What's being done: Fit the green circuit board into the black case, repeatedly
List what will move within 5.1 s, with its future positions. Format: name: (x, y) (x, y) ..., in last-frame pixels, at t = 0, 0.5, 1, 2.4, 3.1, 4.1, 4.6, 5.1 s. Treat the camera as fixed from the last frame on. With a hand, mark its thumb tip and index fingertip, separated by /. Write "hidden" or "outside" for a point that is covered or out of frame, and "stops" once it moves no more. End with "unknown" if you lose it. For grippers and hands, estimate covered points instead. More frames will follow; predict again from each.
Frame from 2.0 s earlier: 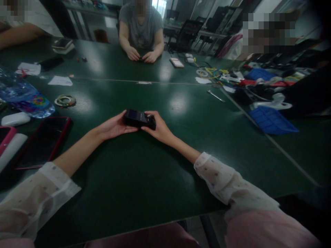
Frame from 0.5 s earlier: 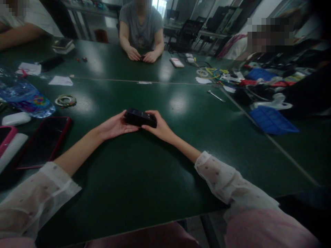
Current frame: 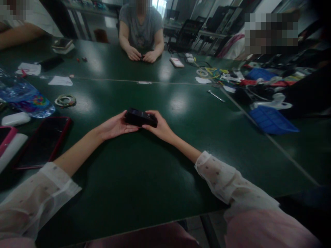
black plastic case: (141, 118) (142, 118) (142, 117) (143, 115) (146, 112) (153, 111) stops
left hand: (127, 111)/(136, 113) (128, 110)/(138, 113) (128, 110)/(139, 113) (136, 123)/(139, 116) (135, 124)/(139, 117) (134, 125)/(139, 116) stops
right hand: (143, 127)/(146, 113) (144, 126)/(146, 112) (144, 125)/(147, 112) (144, 123)/(148, 110) (147, 119)/(152, 107) (155, 117)/(158, 106) stops

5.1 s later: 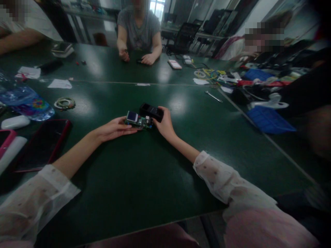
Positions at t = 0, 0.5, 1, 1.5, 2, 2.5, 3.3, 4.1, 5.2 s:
black plastic case: (152, 112) (152, 112) (152, 112) (152, 112) (152, 112) (154, 110) (146, 112) (141, 119) (140, 121)
left hand: (132, 127)/(137, 117) (132, 128)/(137, 118) (132, 127)/(137, 117) (132, 128)/(137, 118) (132, 127)/(137, 117) (132, 127)/(137, 117) (132, 127)/(137, 118) (130, 121)/(137, 118) (129, 117)/(136, 116)
right hand: (154, 119)/(157, 107) (154, 119)/(157, 107) (155, 119)/(157, 107) (154, 119)/(157, 107) (155, 119)/(157, 107) (155, 117)/(160, 107) (149, 120)/(154, 106) (142, 127)/(145, 112) (141, 131)/(145, 116)

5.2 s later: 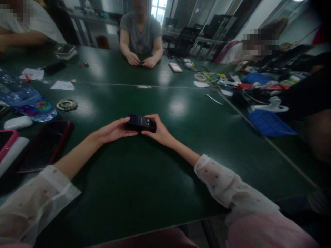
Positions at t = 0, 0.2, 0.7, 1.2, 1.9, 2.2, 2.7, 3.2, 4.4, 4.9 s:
black plastic case: (141, 123) (141, 123) (140, 123) (140, 124) (141, 123) (140, 123) (141, 122) (143, 119) (156, 110) (155, 114)
green circuit board with small screen: hidden hidden hidden hidden hidden hidden hidden (135, 128) (139, 122) (139, 122)
right hand: (142, 133)/(146, 118) (142, 133)/(146, 118) (142, 133)/(146, 119) (142, 133)/(144, 119) (142, 132)/(144, 118) (142, 131)/(144, 117) (143, 131)/(145, 117) (144, 128)/(148, 115) (156, 117)/(163, 107) (156, 121)/(162, 107)

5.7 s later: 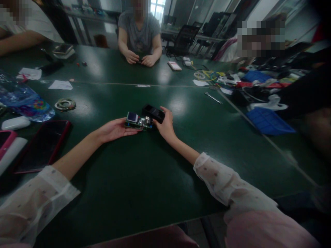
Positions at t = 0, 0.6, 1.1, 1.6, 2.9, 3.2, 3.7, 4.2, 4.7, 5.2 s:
black plastic case: (154, 114) (154, 113) (154, 114) (154, 114) (149, 112) (144, 116) (143, 116) (139, 123) stops
left hand: (129, 118)/(138, 119) (129, 119)/(138, 118) (129, 118)/(138, 119) (129, 119)/(138, 119) (128, 115)/(138, 118) (127, 113)/(138, 117) (126, 112)/(137, 116) (127, 115)/(134, 116) stops
right hand: (155, 121)/(159, 107) (155, 121)/(159, 109) (155, 121)/(159, 109) (155, 120)/(159, 110) (151, 121)/(157, 107) (147, 125)/(151, 110) (145, 125)/(149, 110) (140, 132)/(143, 117) stops

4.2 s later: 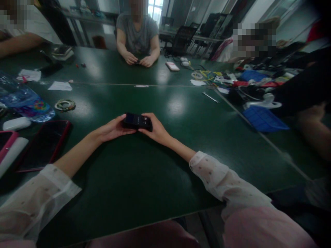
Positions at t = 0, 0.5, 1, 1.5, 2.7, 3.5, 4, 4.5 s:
black plastic case: (138, 122) (137, 122) (137, 122) (138, 123) (138, 122) (138, 120) (141, 116) (148, 111)
right hand: (139, 130)/(141, 116) (140, 131)/(141, 116) (139, 131)/(141, 117) (140, 131)/(141, 117) (140, 130)/(142, 117) (140, 128)/(143, 116) (142, 125)/(147, 112) (148, 119)/(155, 107)

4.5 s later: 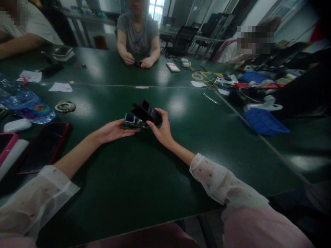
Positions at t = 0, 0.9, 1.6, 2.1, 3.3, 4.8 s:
black plastic case: (148, 114) (149, 115) (150, 115) (152, 113) (142, 119) (138, 125)
right hand: (148, 121)/(155, 109) (152, 121)/(154, 111) (153, 122)/(155, 111) (152, 120)/(157, 109) (144, 127)/(147, 112) (140, 133)/(140, 119)

